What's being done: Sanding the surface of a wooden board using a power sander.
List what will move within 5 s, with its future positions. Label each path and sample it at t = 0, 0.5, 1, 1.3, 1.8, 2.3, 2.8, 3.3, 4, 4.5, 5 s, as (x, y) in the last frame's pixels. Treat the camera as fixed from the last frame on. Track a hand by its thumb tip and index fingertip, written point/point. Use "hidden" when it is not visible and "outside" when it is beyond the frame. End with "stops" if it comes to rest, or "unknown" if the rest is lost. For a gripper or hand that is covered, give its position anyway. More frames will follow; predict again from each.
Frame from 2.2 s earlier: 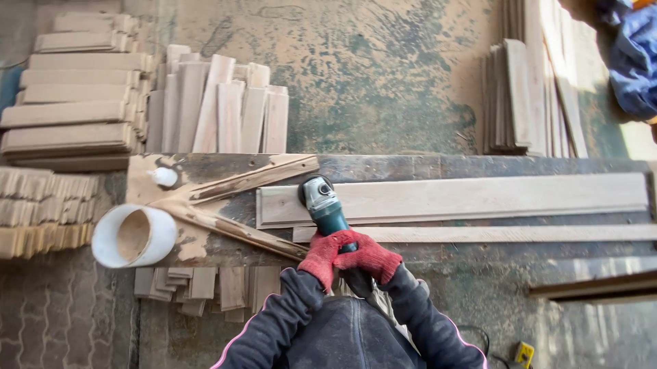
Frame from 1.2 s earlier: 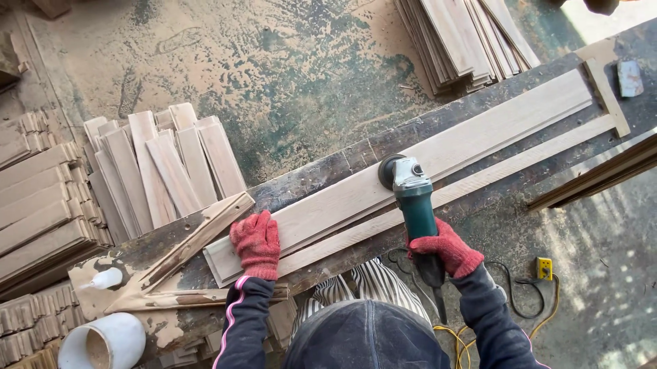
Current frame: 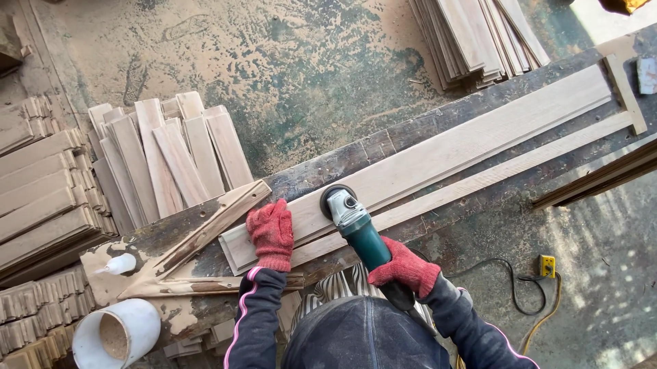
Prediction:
teal power sander: (360, 234) (392, 221) (312, 257) (358, 234) (478, 177) (496, 176) (581, 134) (516, 171) (534, 168) (510, 160) (566, 145)
left hand: (291, 212)/(286, 199) (275, 212)/(280, 199) (242, 202)/(266, 191) (285, 204)/(278, 209) (312, 188)/(301, 197) (397, 162)/(394, 158) (396, 166)/(391, 164) (391, 168)/(387, 165) (380, 175)/(385, 165) stops
right hand: (363, 286)/(363, 252) (383, 263)/(388, 243) (319, 307)/(321, 275) (355, 279)/(358, 251) (475, 221)/(472, 203) (517, 215)/(493, 191) (570, 170)/(566, 159) (512, 212)/(507, 190) (530, 205)/(525, 187) (515, 200)/(506, 179) (554, 181)/(551, 168)

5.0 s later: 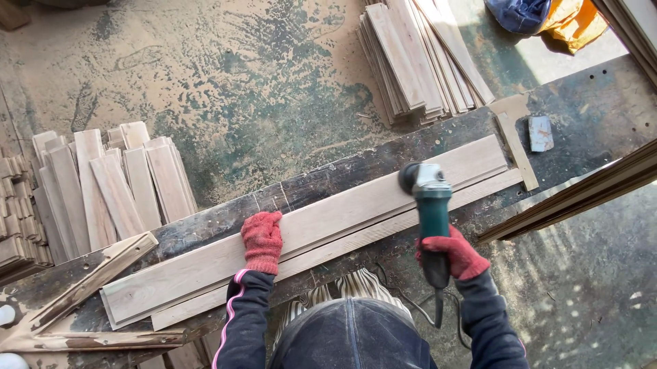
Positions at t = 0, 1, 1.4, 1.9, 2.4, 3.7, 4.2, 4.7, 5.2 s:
teal power sander: (432, 208) (346, 256) (432, 228) (426, 220) (341, 252) (380, 231) (347, 257) (425, 219) (335, 264)
left hand: (278, 225)/(282, 215) (274, 223)/(283, 215) (275, 225)/(283, 216) (274, 225)/(282, 215) (274, 223)/(283, 215) (271, 226)/(264, 219) (261, 227)/(258, 224) stops
right hand: (419, 244)/(422, 229) (349, 303)/(349, 270) (417, 266)/(421, 247) (416, 261)/(419, 240) (348, 301)/(344, 267) (372, 273)/(375, 249) (348, 304)/(348, 270) (410, 258)/(415, 239) (338, 314)/(337, 278)

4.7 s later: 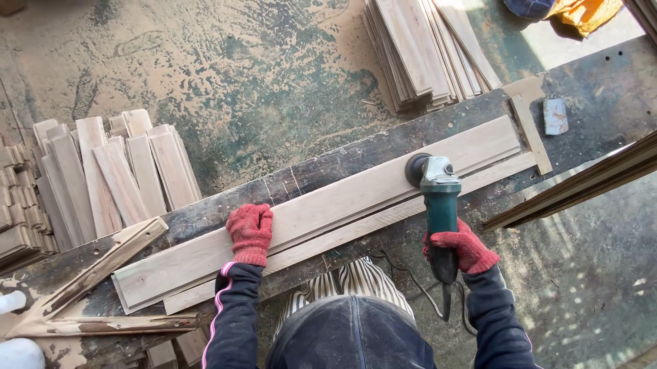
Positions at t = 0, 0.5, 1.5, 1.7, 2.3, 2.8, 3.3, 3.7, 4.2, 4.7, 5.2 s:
teal power sander: (440, 203) (349, 248) (412, 197) (350, 219) (386, 209) (406, 217) (411, 221) (395, 227) (354, 246) (419, 202) (343, 237)
left hand: (271, 212)/(269, 210) (272, 209)/(270, 208) (271, 207)/(266, 209) (258, 208)/(253, 192) (275, 213)/(271, 207) (273, 215)/(270, 209) (273, 215)/(269, 209) (272, 215)/(269, 208) (266, 214)/(271, 207) (268, 215)/(271, 206) (266, 207)/(269, 202)
right hand: (425, 242)/(429, 223) (354, 297)/(351, 262) (403, 236)/(405, 217) (351, 263)/(349, 232) (378, 252)/(380, 228) (398, 260)/(400, 237) (398, 264)/(402, 242) (386, 274)/(388, 248) (359, 294)/(355, 261) (407, 241)/(411, 225) (350, 281)/(347, 250)

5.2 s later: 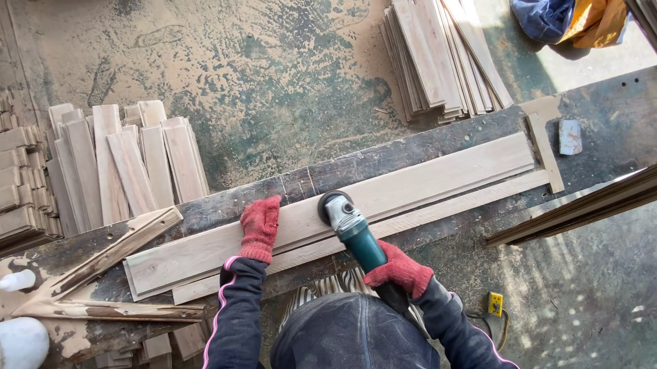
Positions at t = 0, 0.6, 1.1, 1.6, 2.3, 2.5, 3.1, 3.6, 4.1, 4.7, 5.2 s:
teal power sander: (357, 239) (398, 216) (328, 238) (397, 210) (374, 227) (340, 246) (418, 228) (331, 257) (441, 209) (498, 197) (524, 189)
left hand: (279, 205)/(282, 200) (275, 204)/(280, 195) (267, 205)/(274, 194) (267, 206)/(276, 197) (268, 205)/(277, 197) (267, 205)/(277, 198) (284, 212)/(284, 205) (273, 205)/(282, 204) (295, 196)/(283, 204) (381, 182)/(374, 186) (387, 178)/(379, 186)
right hand: (362, 283)/(359, 252) (390, 256)/(394, 236) (335, 283)/(333, 254) (390, 249)/(392, 232) (372, 269)/(374, 245) (343, 295)/(341, 261) (404, 276)/(408, 253) (338, 304)/(335, 271) (434, 248)/(434, 225) (493, 233)/(490, 213) (515, 222)/(513, 206)

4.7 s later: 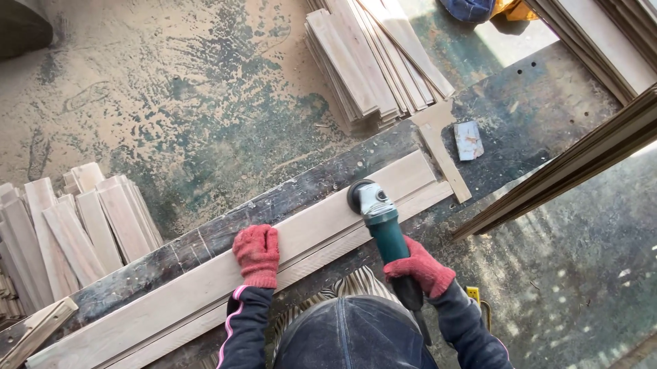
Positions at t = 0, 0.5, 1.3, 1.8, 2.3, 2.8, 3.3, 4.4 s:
teal power sander: (385, 231) (414, 214) (441, 188) (369, 228) (391, 215) (429, 195) (345, 240) (374, 218)
left hand: (276, 230)/(272, 233) (276, 227)/(272, 236) (276, 227)/(273, 237) (276, 227)/(274, 237) (276, 226)/(273, 234) (276, 227)/(273, 234) (266, 230)/(262, 218) (274, 230)/(273, 226)
right hand: (380, 272)/(382, 247) (407, 253)/(409, 232) (426, 223)/(431, 209) (371, 270)/(369, 241) (387, 252)/(389, 231) (415, 230)/(420, 214) (353, 280)/(351, 252) (373, 257)/(373, 233)

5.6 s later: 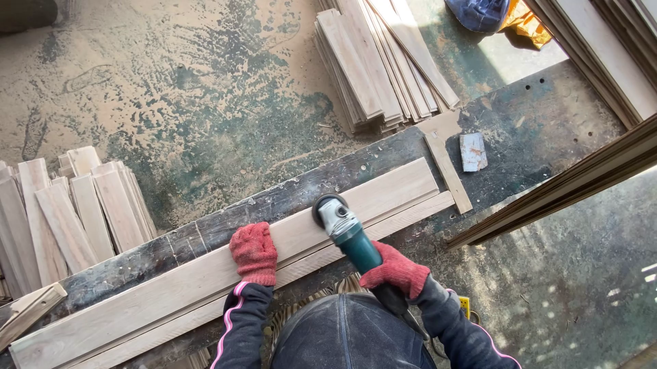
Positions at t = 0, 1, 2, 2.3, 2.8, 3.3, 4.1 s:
teal power sander: (353, 242) (385, 246) (407, 233) (351, 256) (428, 202) (372, 230) (449, 211)
right hand: (353, 286)/(352, 256) (387, 289)/(382, 258) (399, 275)/(401, 250) (356, 302)/(355, 271) (414, 239)/(419, 221) (365, 270)/(369, 245) (427, 243)/(434, 231)

